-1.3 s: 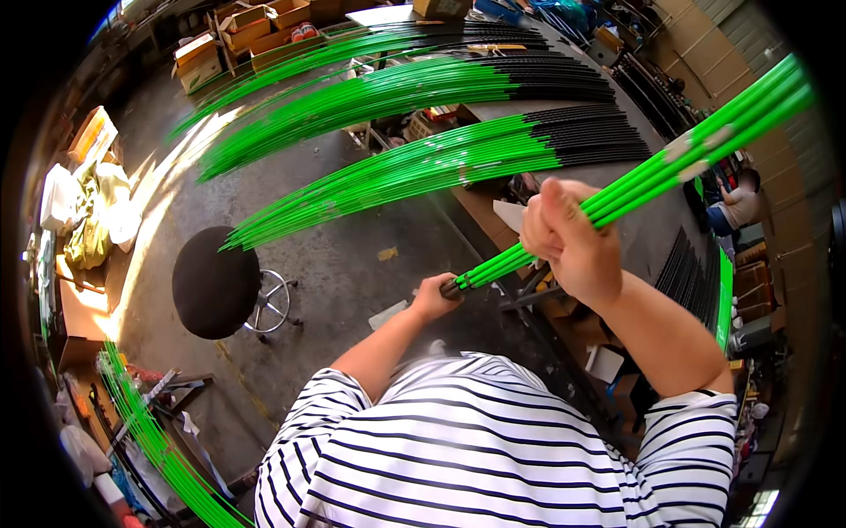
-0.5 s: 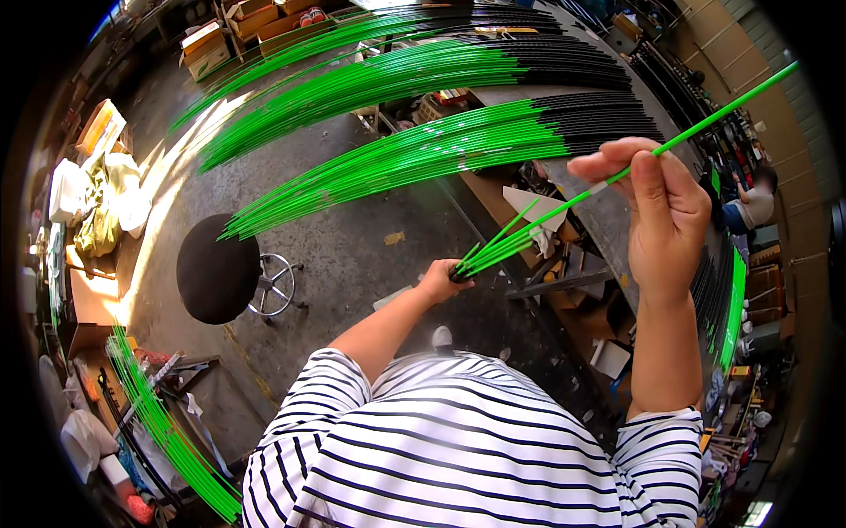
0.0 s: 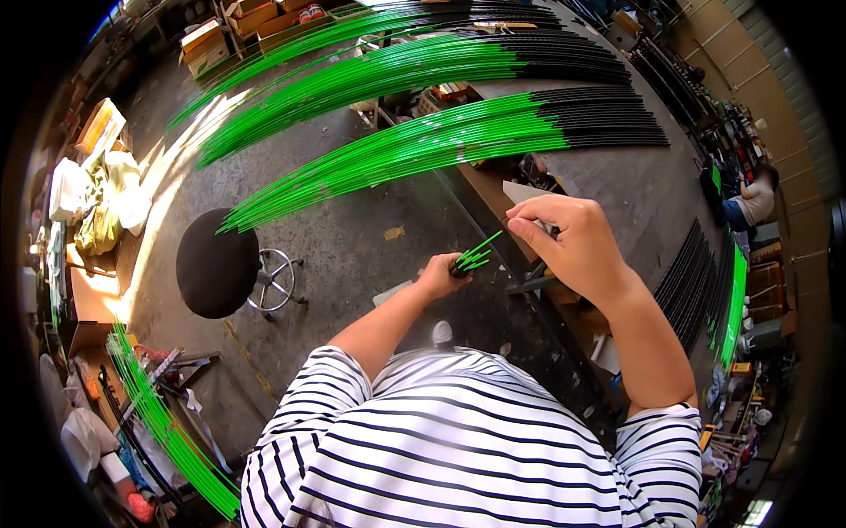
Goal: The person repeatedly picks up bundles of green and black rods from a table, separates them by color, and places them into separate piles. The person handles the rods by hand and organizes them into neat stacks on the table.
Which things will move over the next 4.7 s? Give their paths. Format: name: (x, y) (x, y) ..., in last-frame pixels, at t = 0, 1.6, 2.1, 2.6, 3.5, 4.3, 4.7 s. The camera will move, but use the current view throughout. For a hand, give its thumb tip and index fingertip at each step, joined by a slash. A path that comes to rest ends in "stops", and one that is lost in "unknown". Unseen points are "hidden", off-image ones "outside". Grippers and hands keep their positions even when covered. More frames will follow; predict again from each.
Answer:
bundle of green rods: (472, 257) hidden (422, 255) (438, 274) (454, 289) (438, 330) outside
bundle of black rods: (457, 269) (617, 197) (655, 269) (674, 319) (671, 310) hidden hidden
left hand: (471, 278)/(469, 266) (473, 287)/(474, 267) (447, 253)/(429, 268) (433, 243)/(420, 265) (428, 259)/(428, 280) (399, 315)/(420, 333) outside

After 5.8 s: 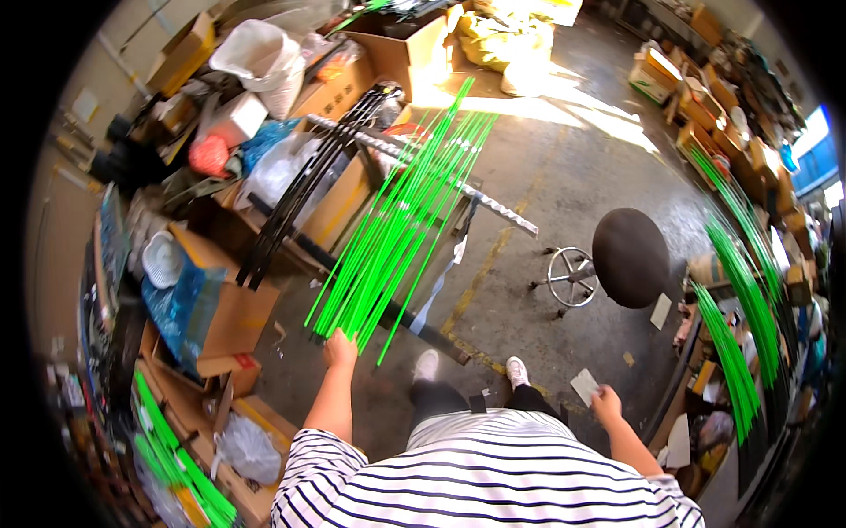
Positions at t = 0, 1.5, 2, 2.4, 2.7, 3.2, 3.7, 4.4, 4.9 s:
bundle of green rods: (723, 363) (723, 363) (723, 363) (706, 387) (701, 395) (704, 430) (708, 398) (728, 470) (732, 500)
bundle of black rods: (738, 467) (738, 467) (738, 467) (738, 467) (734, 467) (724, 470) (707, 465) (753, 303) (635, 414)
left hand: (353, 337)/(341, 340) (626, 382)/(647, 368) (715, 414)/(734, 401) (715, 414)/(729, 399) (714, 417)/(726, 405) (704, 439)/(710, 432) (715, 396)/(723, 394) (757, 451)/(768, 430) (661, 430)/(667, 418)
right hand: (586, 397)/(590, 393) (597, 502)/(594, 499) (614, 519)/(610, 516) (670, 497)/(666, 497) (711, 478)/(711, 477) (723, 467)/(733, 455) (720, 468)/(730, 459) (791, 427)/(799, 415) unknown

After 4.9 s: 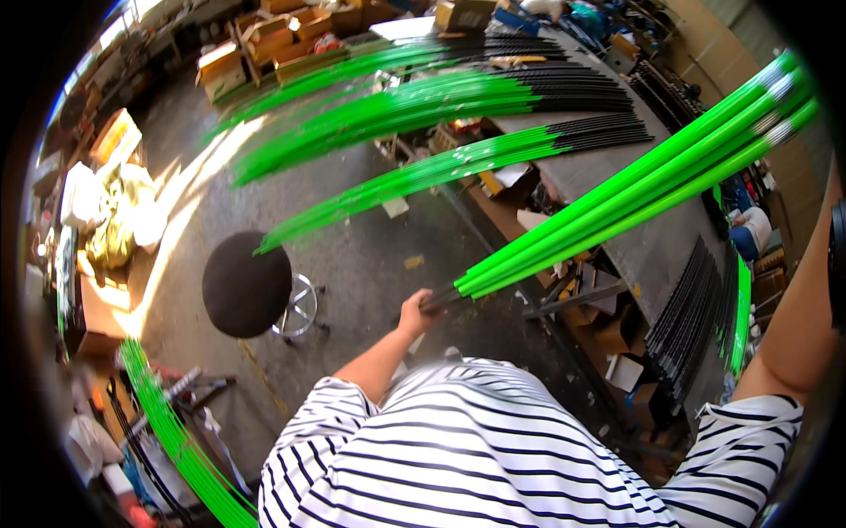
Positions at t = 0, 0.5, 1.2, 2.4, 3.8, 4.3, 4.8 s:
bundle of green rods: (634, 205) (602, 218) (573, 255) (476, 293) hidden hidden (396, 296)
bundle of black rods: (440, 298) (436, 306) (468, 300) (441, 317) (555, 181) (542, 194) (699, 246)
left hand: (440, 312)/(429, 298) (450, 315)/(443, 298) (470, 309)/(464, 288) (453, 321)/(448, 309) (466, 293)/(458, 265) (449, 309)/(436, 253) (412, 283)/(404, 301)

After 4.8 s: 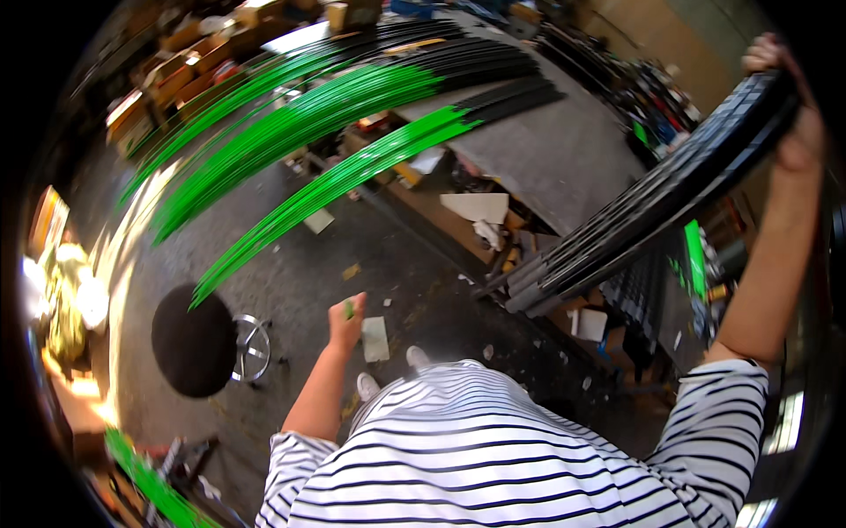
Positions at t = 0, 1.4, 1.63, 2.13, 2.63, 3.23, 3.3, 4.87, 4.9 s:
bundle of green rods: (349, 310) (381, 330) (373, 336) (373, 448) (247, 516) (218, 514) (198, 512) hidden hidden
bundle of black rods: (654, 205) (621, 259) (614, 246) hidden hidden hidden hidden hidden hidden
left hand: (363, 294)/(358, 313) (339, 322)/(344, 339) (344, 335)/(347, 337) (330, 455)/(364, 454) unknown

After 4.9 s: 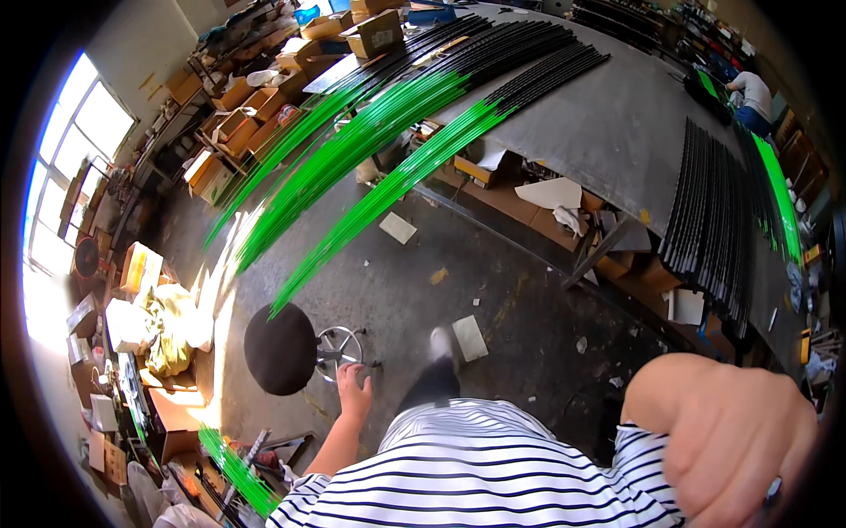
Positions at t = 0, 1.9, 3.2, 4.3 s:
bundle of green and black rods: (476, 123) (476, 138) (493, 147) (498, 131)
left hand: (368, 380)/(361, 368) (370, 243)/(335, 233) (268, 324)/(274, 330) (418, 215)/(399, 194)

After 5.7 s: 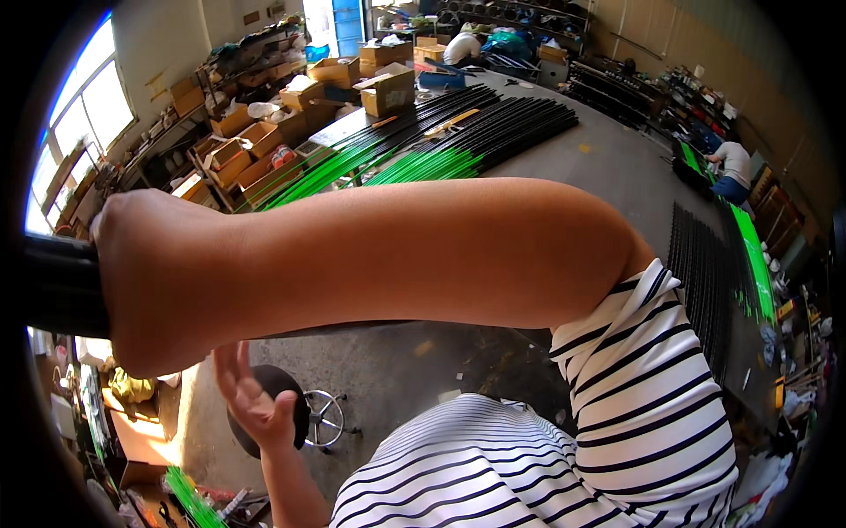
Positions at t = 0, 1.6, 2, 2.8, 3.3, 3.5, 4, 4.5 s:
bundle of green and black rods: (73, 285) (431, 344) (393, 368) (396, 355) (412, 353) (411, 353) (407, 357) (400, 303)
left hand: (281, 399)/(212, 352) (431, 373)/(407, 353) (457, 375)/(426, 342) (434, 355)/(425, 347) (424, 356)/(415, 350) (422, 356)/(413, 347) (421, 359)/(412, 352) (410, 335)/(395, 312)

